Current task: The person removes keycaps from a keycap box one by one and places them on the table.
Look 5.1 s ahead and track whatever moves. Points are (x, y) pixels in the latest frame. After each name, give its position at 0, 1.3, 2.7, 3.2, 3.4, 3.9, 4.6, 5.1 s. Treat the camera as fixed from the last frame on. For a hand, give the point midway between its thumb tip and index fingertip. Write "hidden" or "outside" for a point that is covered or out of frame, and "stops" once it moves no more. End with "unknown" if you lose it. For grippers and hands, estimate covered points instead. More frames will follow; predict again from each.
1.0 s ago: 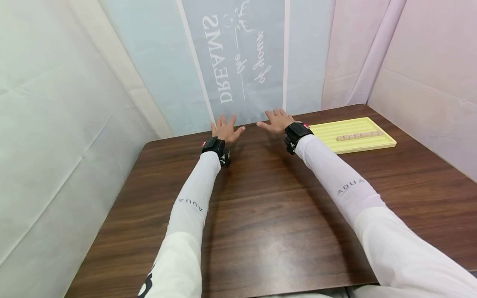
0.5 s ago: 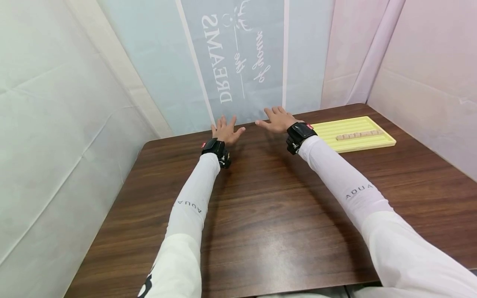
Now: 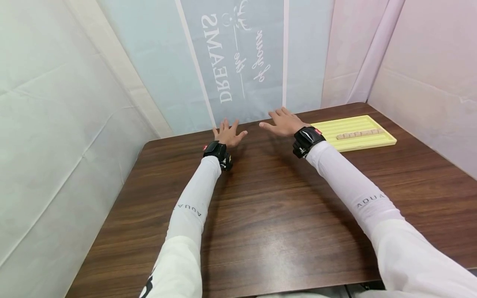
right hand: (268, 116) (289, 128) (325, 131) (338, 130) (343, 131) (354, 136) (376, 132) (390, 132)

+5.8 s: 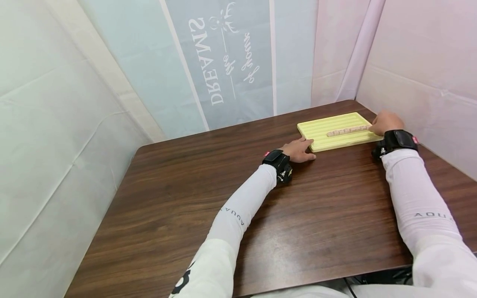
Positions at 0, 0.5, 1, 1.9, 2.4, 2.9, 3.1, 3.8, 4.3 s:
yellow ridged keycap tray: (339, 131) (337, 132) (336, 133) (331, 135) (324, 136) (317, 138) (316, 138) (309, 139) (301, 141)
left hand: (321, 147) (319, 147) (318, 149) (308, 156) (302, 158) (296, 159) (294, 159) (289, 157) (281, 159)
right hand: (380, 129) (385, 127) (386, 129) (372, 131) (366, 134) (359, 133) (356, 134) (349, 136) (341, 136)

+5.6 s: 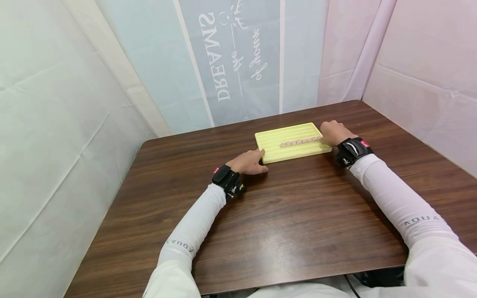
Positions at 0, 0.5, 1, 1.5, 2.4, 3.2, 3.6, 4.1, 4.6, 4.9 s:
yellow ridged keycap tray: (293, 142) (287, 143) (280, 144) (275, 145) (269, 147) stops
left hand: (271, 159) (264, 162) (258, 162) (251, 163) (242, 166) (242, 166) (245, 156) (239, 142) (240, 138) (238, 138)
right hand: (330, 139) (324, 140) (318, 140) (309, 143) (303, 146) stops

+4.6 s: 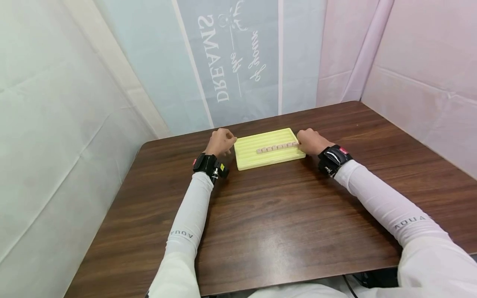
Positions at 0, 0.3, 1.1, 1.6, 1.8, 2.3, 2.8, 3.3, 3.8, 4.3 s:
right hand: (304, 146) (305, 146) (304, 146) (304, 145) (304, 146) (304, 146) (298, 138) (299, 142) stops

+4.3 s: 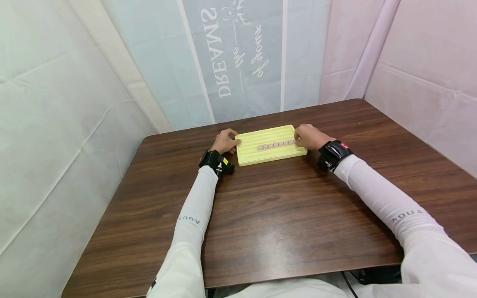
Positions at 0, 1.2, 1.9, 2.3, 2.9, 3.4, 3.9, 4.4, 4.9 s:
small pinkish-beige keycap: (297, 140) (297, 133) (292, 132) (282, 136) (264, 145) (252, 155) (244, 162) (244, 167) (243, 168)
right hand: (300, 140) (301, 133) (294, 130) (284, 136) (264, 149) (254, 156) (246, 165) stops

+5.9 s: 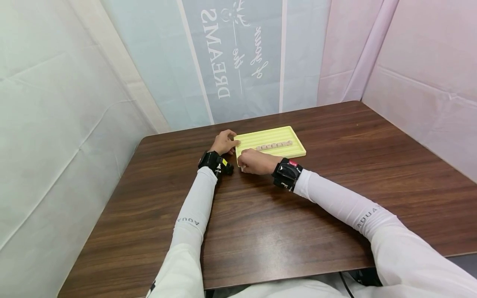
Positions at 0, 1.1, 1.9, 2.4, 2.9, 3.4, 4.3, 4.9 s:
right hand: (245, 170) (245, 170) (248, 167) (255, 163) (259, 164) (265, 162) (280, 158) (293, 152)

